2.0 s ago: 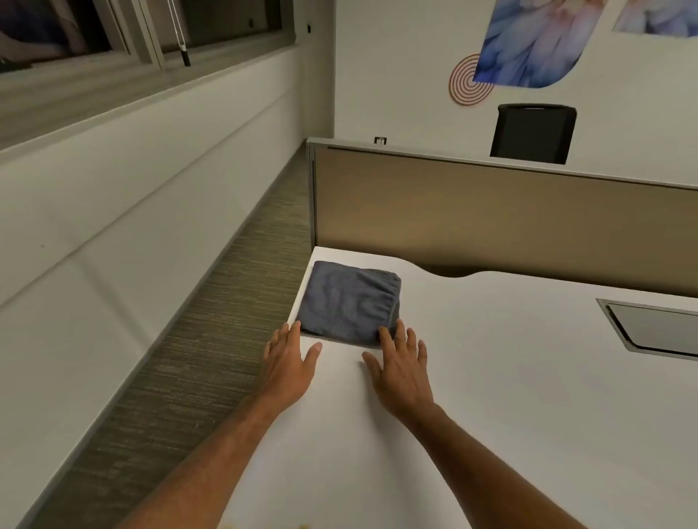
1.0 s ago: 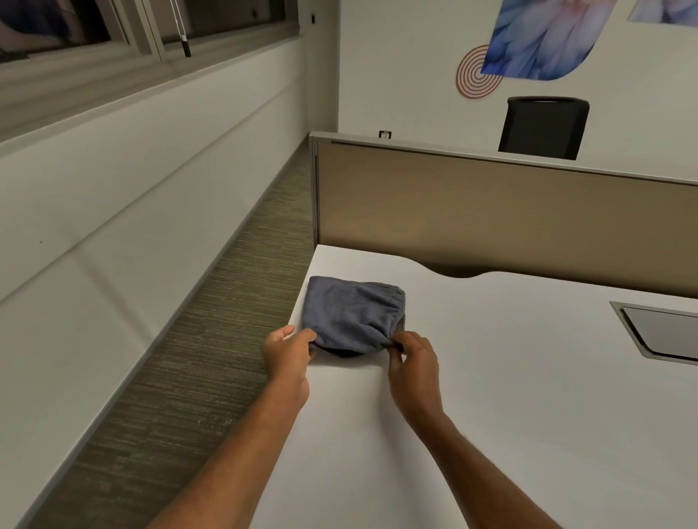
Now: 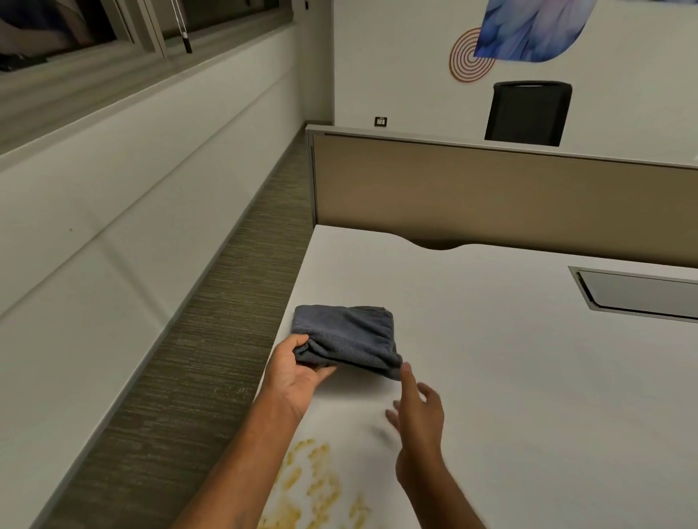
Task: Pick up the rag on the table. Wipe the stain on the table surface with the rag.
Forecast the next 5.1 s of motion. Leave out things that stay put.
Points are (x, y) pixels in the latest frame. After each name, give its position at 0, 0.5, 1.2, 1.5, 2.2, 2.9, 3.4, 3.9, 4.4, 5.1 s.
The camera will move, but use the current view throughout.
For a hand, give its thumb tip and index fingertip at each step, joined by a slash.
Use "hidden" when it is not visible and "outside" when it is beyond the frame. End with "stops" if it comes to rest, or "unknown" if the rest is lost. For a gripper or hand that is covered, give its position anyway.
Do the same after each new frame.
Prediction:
blue-gray cloth rag: (346, 337) (331, 375) (379, 485) outside outside outside outside outside outside outside
left hand: (315, 338)/(319, 328) (303, 379)/(309, 374) (341, 473)/(342, 464) outside outside outside outside outside outside outside
right hand: (404, 367)/(410, 383) (374, 402)/(375, 382) (427, 509)/(419, 462) outside/(446, 511) outside outside outside outside outside outside

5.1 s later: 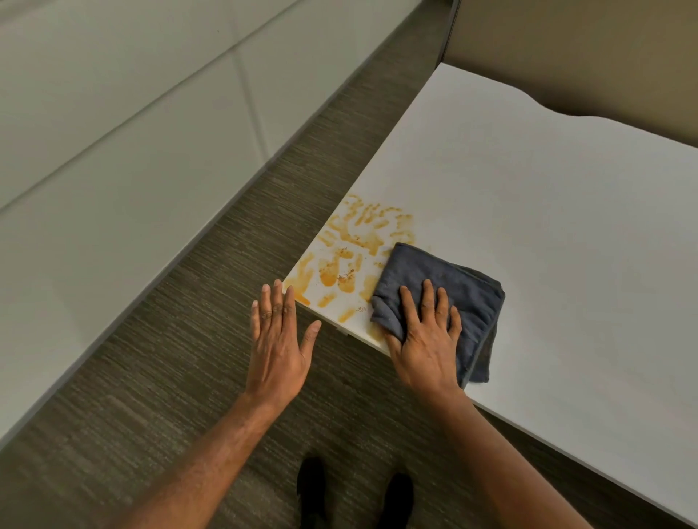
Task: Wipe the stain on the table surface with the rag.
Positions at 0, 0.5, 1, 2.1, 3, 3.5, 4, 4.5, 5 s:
blue-gray cloth rag: (440, 308) (408, 303) (412, 281) (356, 294) (350, 306) (426, 309) (348, 264) (366, 303) (357, 249)
left hand: (318, 324)/(286, 287) (313, 323)/(282, 287) (307, 318)/(277, 284) (293, 315)/(265, 281) (281, 304)/(256, 270) (293, 302)/(270, 268) (283, 297)/(261, 264) (288, 289)/(267, 257) (283, 279)/(264, 249)
right hand: (385, 323)/(407, 287) (362, 319)/(363, 286) (364, 287)/(377, 258) (319, 321)/(319, 282) (317, 336)/(316, 294) (379, 308)/(405, 279) (299, 274)/(315, 241) (329, 322)/(341, 282) (315, 256)/(330, 225)

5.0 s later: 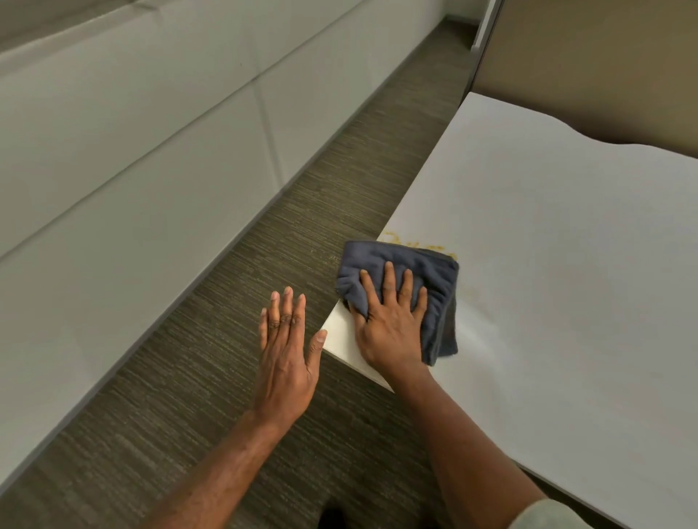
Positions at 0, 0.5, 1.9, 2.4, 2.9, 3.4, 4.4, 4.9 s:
blue-gray cloth rag: (400, 294) (468, 329) (414, 246) (507, 315) (462, 241) (431, 317) (537, 301) (494, 253)
left hand: (323, 332)/(299, 297) (354, 315)/(329, 279) (375, 274)/(355, 238) (392, 274)/(371, 239) (395, 279)/(372, 243) (416, 298)/(387, 257) (441, 315)/(416, 272) (431, 290)/(409, 252)
right hand: (354, 302)/(369, 267) (425, 339)/(444, 301) (370, 254)/(379, 226) (465, 319)/(482, 287) (420, 241)/(434, 217) (383, 339)/(385, 298) (485, 294)/(506, 266) (449, 250)/(465, 224)

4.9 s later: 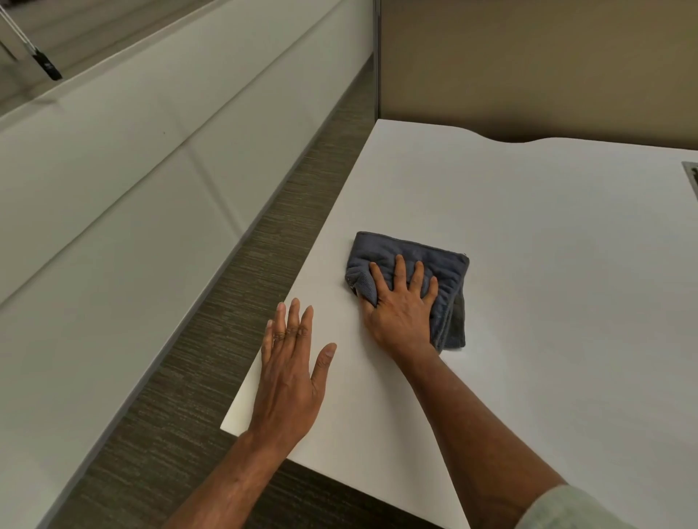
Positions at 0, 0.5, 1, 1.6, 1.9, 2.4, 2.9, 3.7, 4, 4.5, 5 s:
blue-gray cloth rag: (409, 282) (337, 298) (319, 385) (445, 452) (493, 481) (520, 514) outside outside outside outside (473, 514)
left hand: (330, 346)/(308, 305) (308, 335)/(285, 296) (289, 371)/(260, 327) (274, 467)/(236, 413) (298, 526)/(250, 462) outside outside outside outside outside outside
right hand: (361, 290)/(376, 258) (288, 326)/(298, 282) (260, 438)/(256, 380) (411, 487)/(397, 429) (462, 520)/(439, 454) outside/(475, 465) outside/(478, 511) outside outside outside outside/(414, 526)

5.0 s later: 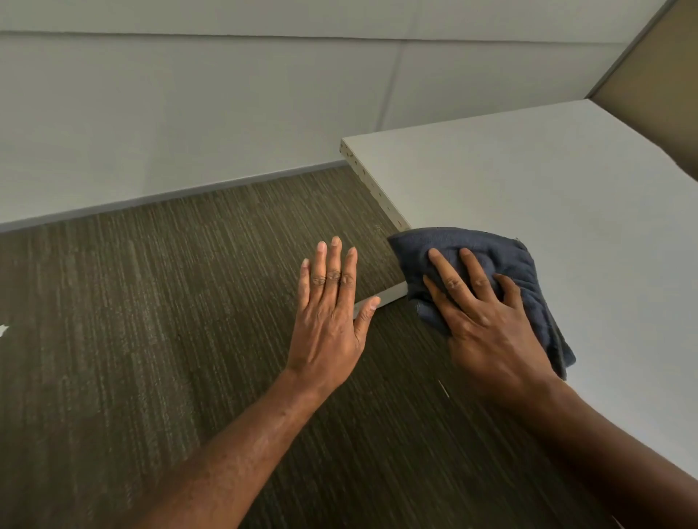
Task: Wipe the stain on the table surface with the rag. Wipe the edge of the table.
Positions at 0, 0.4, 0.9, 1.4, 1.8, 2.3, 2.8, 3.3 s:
blue-gray cloth rag: (481, 292) (464, 273) (429, 230) (402, 196) (383, 175) (365, 148) (405, 101) (431, 113)
left hand: (372, 297)/(345, 250) (371, 279)/(347, 237) (357, 243)/(335, 205) (337, 208)/(322, 173) (323, 186)/(311, 156) (297, 175)/(284, 144) (276, 171)/(264, 138) (286, 174)/(274, 138)
right hand: (446, 325)/(430, 270) (435, 305)/(419, 257) (397, 258)/(384, 215) (370, 221)/(362, 187) (352, 198)/(347, 165) (334, 168)/(332, 145) (411, 85)/(408, 85) (473, 89)/(451, 60)

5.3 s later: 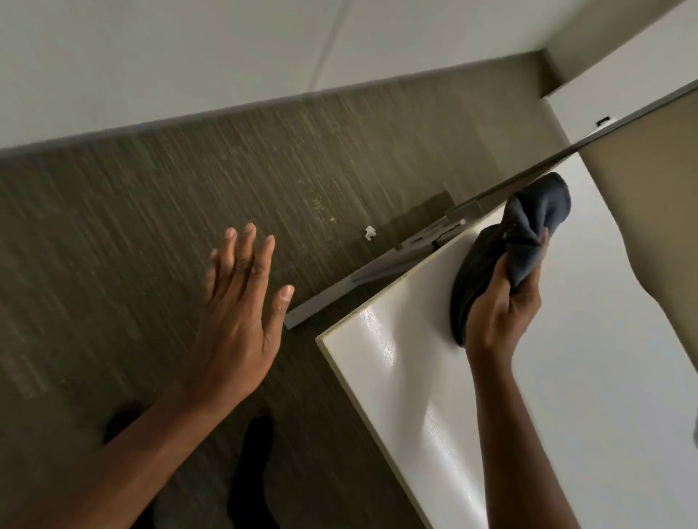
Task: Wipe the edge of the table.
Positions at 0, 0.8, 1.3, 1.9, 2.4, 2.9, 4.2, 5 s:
blue-gray cloth rag: (509, 249) (464, 223) (448, 230) (433, 241) (427, 248) (410, 262) (329, 314) (332, 323)
left hand: (286, 287)/(266, 237) (298, 286)/(287, 244) (304, 293)/(297, 253) (302, 298)/(295, 260) (304, 304)/(297, 265) (301, 304)/(293, 261) (326, 453)/(335, 396) (366, 478)/(371, 413)
right hand: (509, 262)/(541, 237) (460, 230)/(462, 204) (456, 233)/(450, 217) (434, 255)/(424, 226) (417, 263)/(405, 249) (403, 274)/(387, 262) (325, 321)/(313, 319) (353, 330)/(336, 307)

